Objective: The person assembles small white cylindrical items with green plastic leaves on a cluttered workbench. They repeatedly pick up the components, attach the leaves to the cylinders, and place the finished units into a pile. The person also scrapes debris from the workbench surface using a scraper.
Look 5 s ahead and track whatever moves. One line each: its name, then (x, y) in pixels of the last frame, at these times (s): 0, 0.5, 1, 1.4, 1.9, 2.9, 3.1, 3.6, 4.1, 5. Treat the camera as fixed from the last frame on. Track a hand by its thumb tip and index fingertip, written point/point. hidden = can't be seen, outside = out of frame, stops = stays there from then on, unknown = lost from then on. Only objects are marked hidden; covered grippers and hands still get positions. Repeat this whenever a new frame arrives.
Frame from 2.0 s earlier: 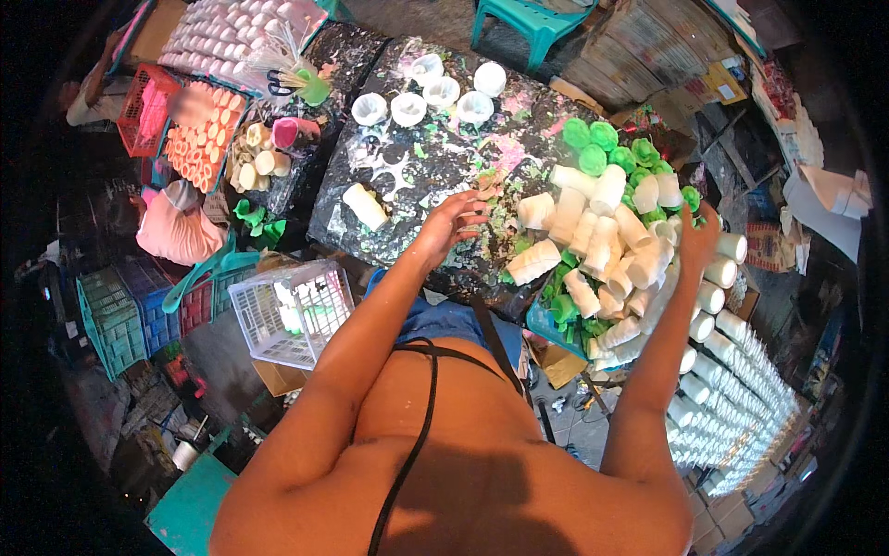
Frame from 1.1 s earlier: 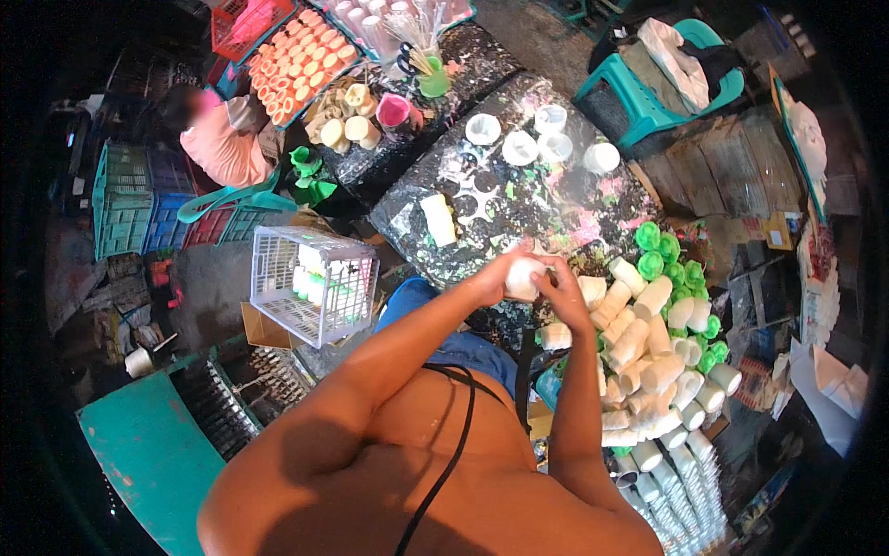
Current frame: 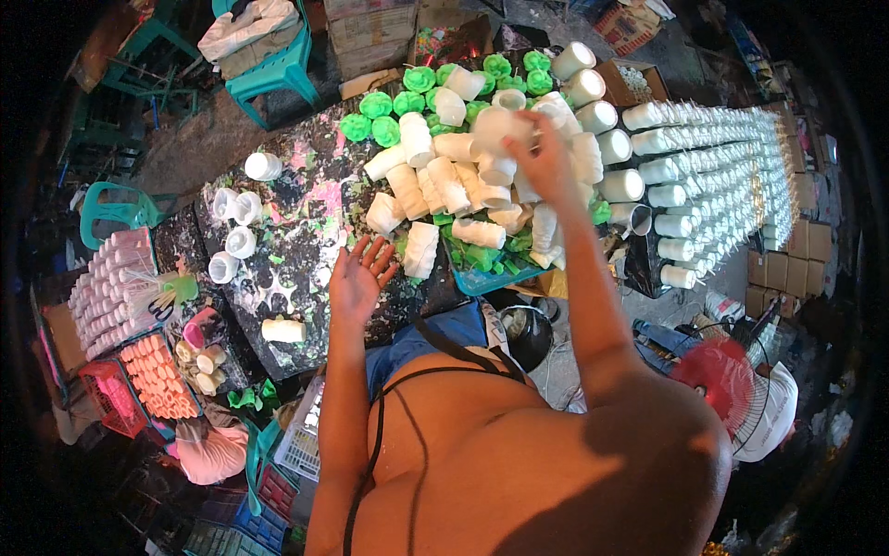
white cylindrical mold: (500, 132) (535, 124) hidden hidden hidden hidden hidden hidden hidden hidden
white cylindrical mold: (246, 208) (246, 208) (246, 202) (256, 247) (343, 250) (366, 248) (454, 185) (584, 146) hidden hidden
white cylindrical mold: (224, 203) (224, 203) (224, 203) (224, 203) (224, 203) (224, 203) (224, 203) (224, 203) (224, 203) (320, 317)
left hand: (341, 245)/(371, 235) (330, 255)/(353, 242) (317, 277)/(334, 260) (303, 291)/(320, 272) (324, 243)/(341, 223) (335, 245)/(364, 232) (334, 245)/(361, 232) (335, 269)/(346, 259) (324, 291)/(333, 283) (313, 298)/(328, 285)
right hand: (503, 143)/(516, 120) (529, 121)/(538, 106) (273, 212)/(258, 195) (279, 234)/(274, 222) (338, 258)/(325, 225) (367, 267)/(366, 228) (460, 199)/(473, 161) (575, 138)/(599, 119) (267, 186)/(257, 157) (336, 316)/(329, 291)

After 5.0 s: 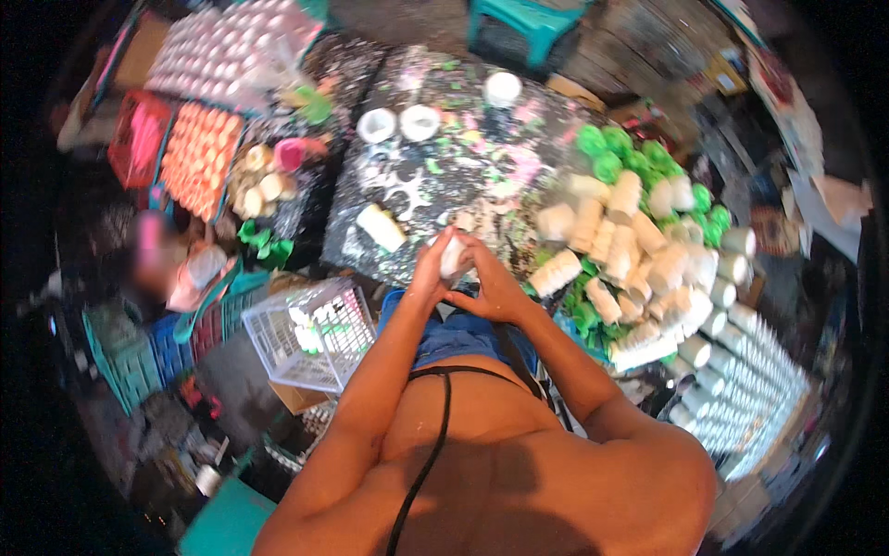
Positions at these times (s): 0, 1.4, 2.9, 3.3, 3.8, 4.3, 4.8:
white cylindrical mold: (453, 256) (710, 270) hidden hidden hidden hidden hidden
white cylindrical mold: (420, 124) (420, 124) (429, 213) (463, 212) (583, 260) (699, 312) hidden
cream ribbed cylindrical mold: (381, 228) (381, 228) (381, 228) (381, 228) (381, 228) (362, 207) (456, 226)
left hand: (441, 228)/(460, 228) (505, 215)/(517, 218) (431, 192)/(426, 188) (461, 190)/(463, 188) (460, 182)/(485, 186) (376, 205)/(354, 213) (436, 210)/(456, 204)
right hand: (459, 265)/(474, 241) (710, 273)/(720, 284) (460, 231)/(467, 191) (475, 207)/(497, 175) (579, 269)/(603, 250) (686, 319)/(698, 319) (714, 328)/(726, 331)

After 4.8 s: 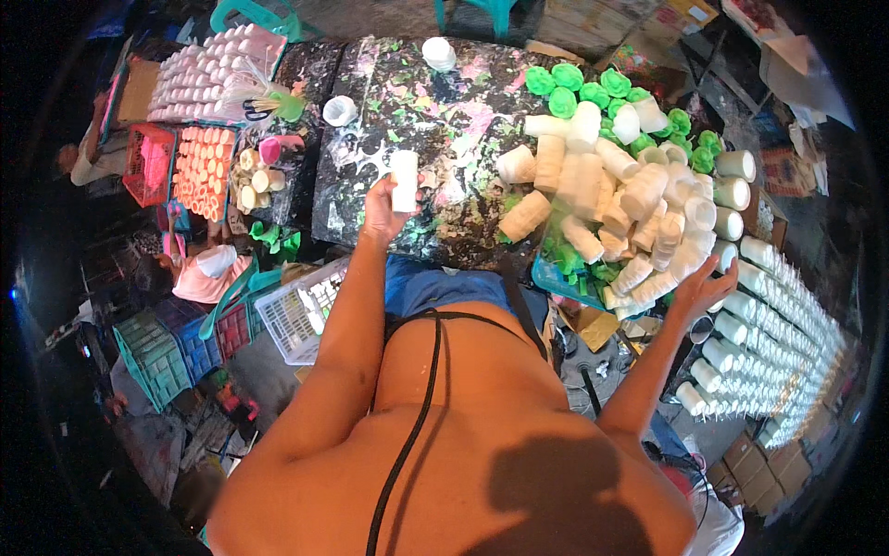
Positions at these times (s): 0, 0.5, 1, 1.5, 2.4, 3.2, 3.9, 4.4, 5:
cream ribbed cylindrical mold: (404, 181) (431, 193) (483, 171) (631, 134) hidden (631, 141) stops
white cylindrical mold: (439, 54) (439, 54) (439, 54) (439, 54) (444, 50) (443, 175) (459, 187) (462, 163) (459, 159)
left hand: (393, 173)/(413, 166) (423, 179)/(451, 177) (467, 166)/(496, 169) (447, 158)/(474, 160) (406, 181)/(426, 177) (421, 160)/(451, 159) (441, 159)/(456, 161) (460, 161)/(454, 144) (431, 155)/(450, 135)
right hand: (714, 254)/(731, 257) (455, 194)/(479, 162) (470, 192)/(492, 159) (651, 132)/(655, 122) (435, 66)/(454, 29) (453, 161)/(443, 154) (462, 157)/(448, 161) (484, 149)/(460, 150) (476, 145)/(462, 139)

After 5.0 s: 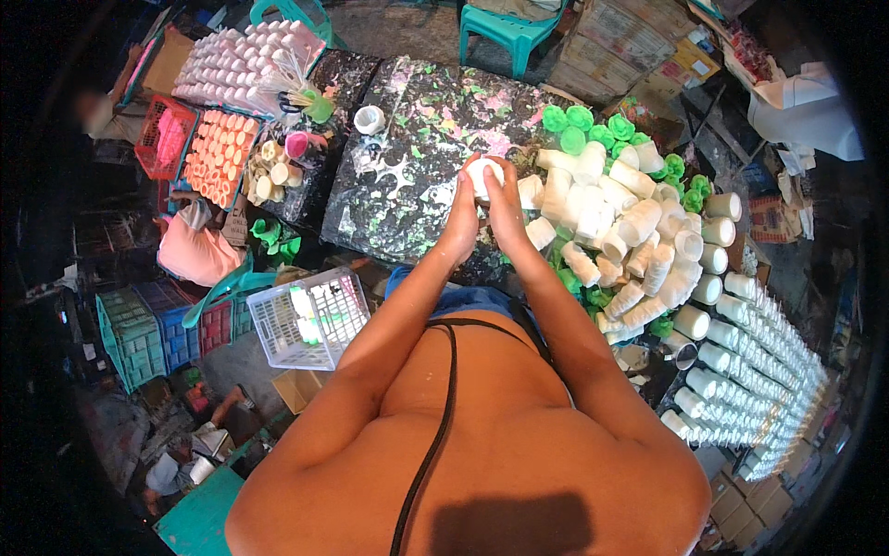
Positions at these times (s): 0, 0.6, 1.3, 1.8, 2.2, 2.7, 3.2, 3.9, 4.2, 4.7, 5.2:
white cylindrical mold: (483, 177) (473, 178) (470, 205) (481, 204) (467, 180) (477, 190) (457, 182) (456, 205) (491, 210) (508, 225) (485, 224)
white molded candle: hidden hidden hidden hidden hidden hidden (470, 231) (568, 276) (549, 297) (549, 299) (558, 305)
left hand: (459, 169)/(476, 155) (434, 161)/(461, 161) (439, 173)/(469, 174) (456, 175)/(479, 168) (450, 176)/(469, 157) (439, 167)/(463, 164) (434, 177)/(454, 176) (433, 186)/(457, 187) (474, 187)/(497, 194) (492, 201)/(511, 206) (485, 218)/(479, 204)
right hand: (500, 165)/(486, 160) (506, 174)/(493, 160) (511, 175)/(488, 179) (513, 166)/(495, 169) (496, 171)/(486, 165) (514, 170)/(497, 171) (491, 186)/(454, 203) (552, 279)/(575, 270) (544, 311)/(563, 288) (545, 286)/(554, 276) (494, 227)/(492, 220)

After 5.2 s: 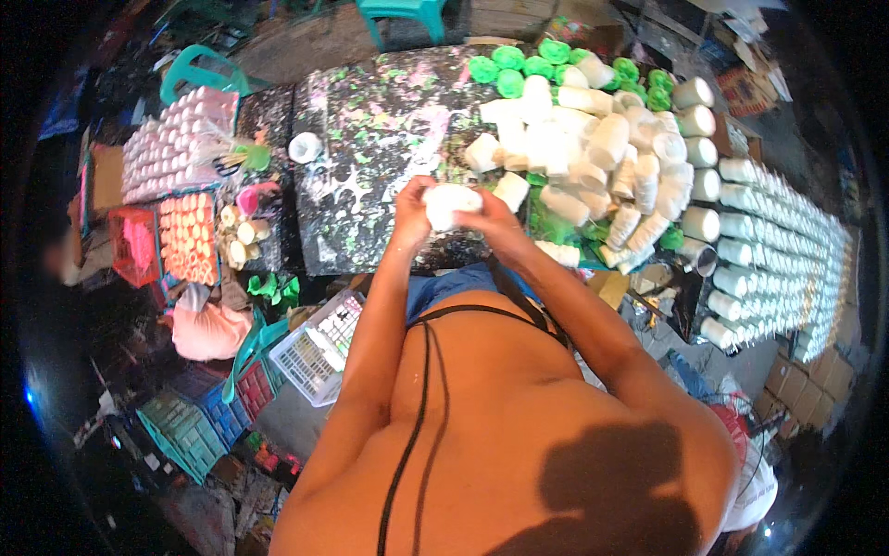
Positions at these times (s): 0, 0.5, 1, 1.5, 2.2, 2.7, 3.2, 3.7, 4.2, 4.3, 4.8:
white cylindrical mold: (306, 149) (306, 149) (306, 149) (306, 149) (301, 155) (339, 136) (387, 138) (390, 173) (419, 166) (425, 165) (518, 177)
white cylindrical mold: (450, 206) (429, 204) (464, 195) (649, 132) hidden hidden hidden hidden hidden hidden hidden
left hand: (450, 197)/(439, 186) (421, 212)/(412, 197) (455, 195)/(453, 183) (449, 168)/(453, 165) (323, 160)/(307, 173) (338, 149)/(328, 132) (387, 145)/(391, 135) (361, 164)/(388, 152) (381, 153)/(415, 130) (386, 150)/(418, 128) (436, 146)/(457, 148)
right hand: (458, 206)/(456, 199) (437, 216)/(445, 209) (474, 224)/(478, 187) (644, 158)/(663, 127) (663, 147)/(679, 125) (591, 194)/(596, 179) (394, 144)/(398, 107) (396, 163)/(392, 152) (398, 169)/(408, 114) (405, 169)/(423, 109) (489, 196)/(503, 161)

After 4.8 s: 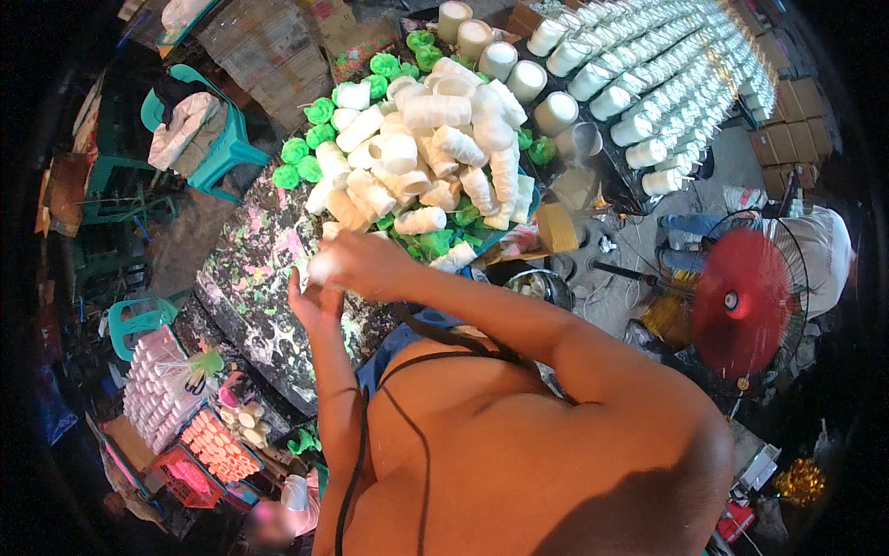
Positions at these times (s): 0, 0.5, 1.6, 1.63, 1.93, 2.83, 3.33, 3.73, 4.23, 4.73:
white cylindrical mold: (321, 268) (518, 158) hidden hidden hidden hidden hidden hidden hidden hidden
white cylindrical mold: (335, 232) (335, 232) (331, 245) (326, 250) (296, 284) (292, 339) (292, 306) (296, 308) (306, 295) (318, 296)
left hand: (292, 272)/(309, 258) (328, 278)/(331, 276) (298, 305)/(296, 303) (296, 307)/(290, 306) (273, 293)/(287, 275) (293, 331)/(278, 322) (291, 305)/(280, 296) (300, 315)/(285, 306) (309, 296)/(303, 275) (317, 296)/(311, 282)
right hand: (336, 286)/(323, 252) (532, 166)/(548, 142) (340, 244)/(319, 239) (337, 251)/(315, 243) (299, 305)/(274, 268) (267, 292)/(275, 281) (290, 309)/(291, 298) (303, 318)/(286, 305) (305, 284)/(291, 277) (323, 288)/(322, 274)

